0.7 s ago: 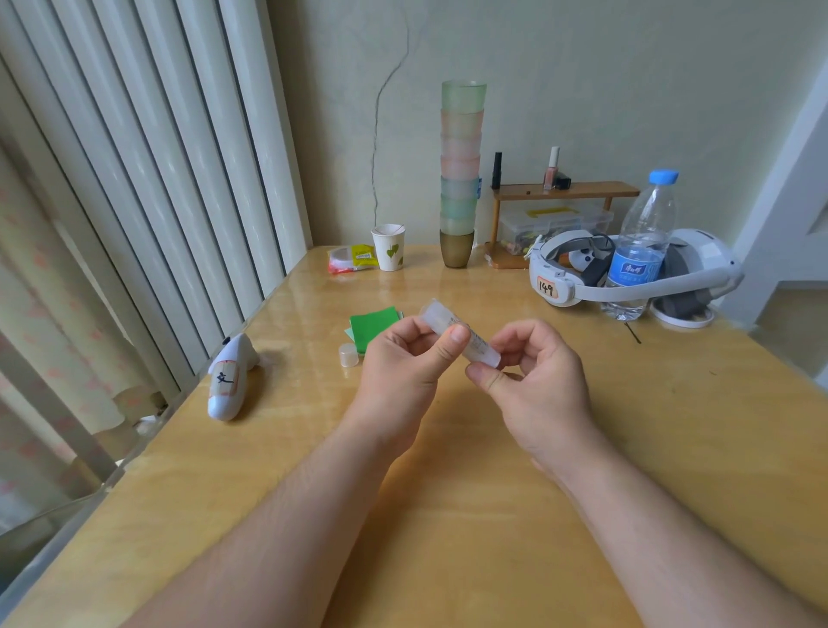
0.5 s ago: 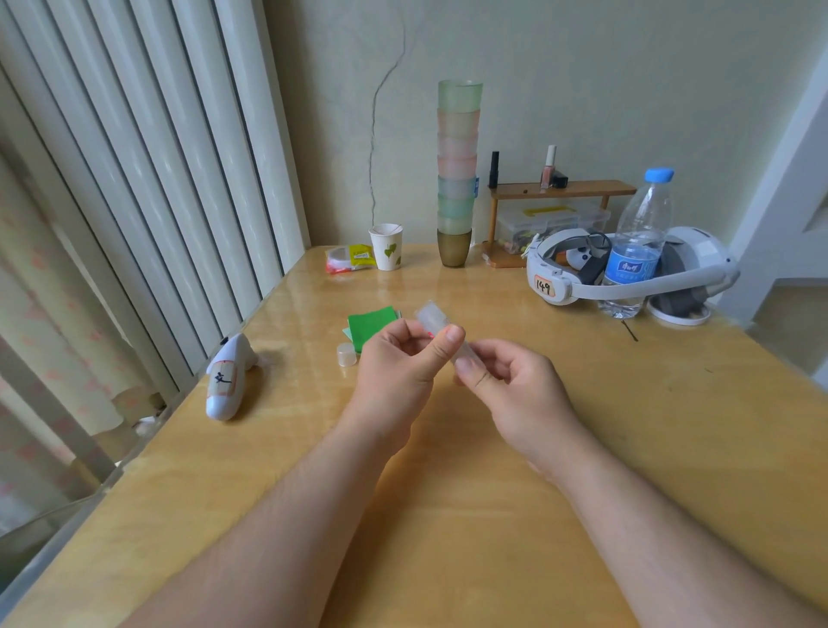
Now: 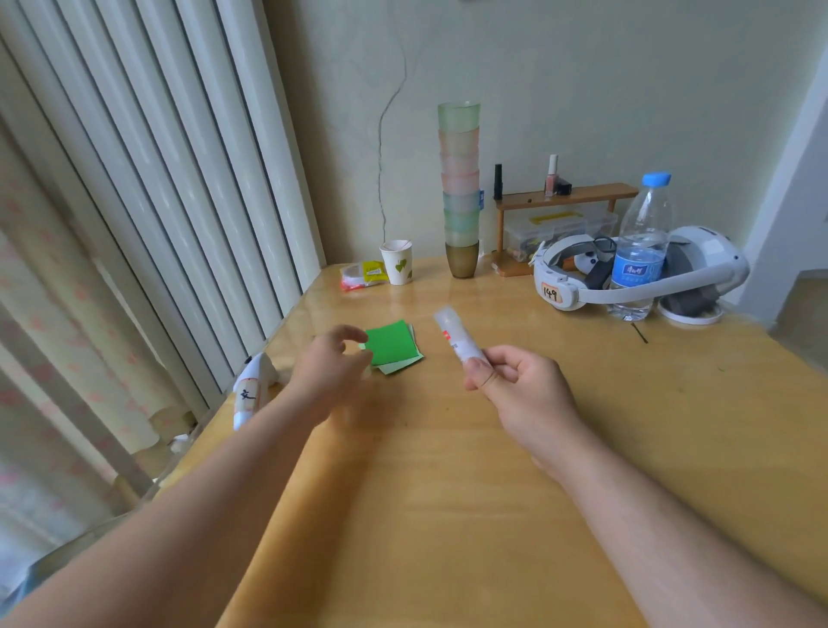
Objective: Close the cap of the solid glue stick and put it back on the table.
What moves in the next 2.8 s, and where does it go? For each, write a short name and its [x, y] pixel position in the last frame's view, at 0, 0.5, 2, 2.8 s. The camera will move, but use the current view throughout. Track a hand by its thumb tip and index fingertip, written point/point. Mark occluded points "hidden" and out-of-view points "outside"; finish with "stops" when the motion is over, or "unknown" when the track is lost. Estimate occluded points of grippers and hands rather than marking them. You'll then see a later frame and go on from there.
white glue stick: [463, 342] [460, 345] [457, 358] [489, 367]
translucent glue stick cap: hidden hidden [424, 330] [490, 344]
left hand: [368, 350]/[368, 336] [385, 334]/[377, 339] [437, 331]/[427, 332] [507, 367]/[481, 324]
right hand: [471, 356]/[467, 365] [466, 361]/[465, 364] [454, 378]/[468, 376] [497, 380]/[499, 391]

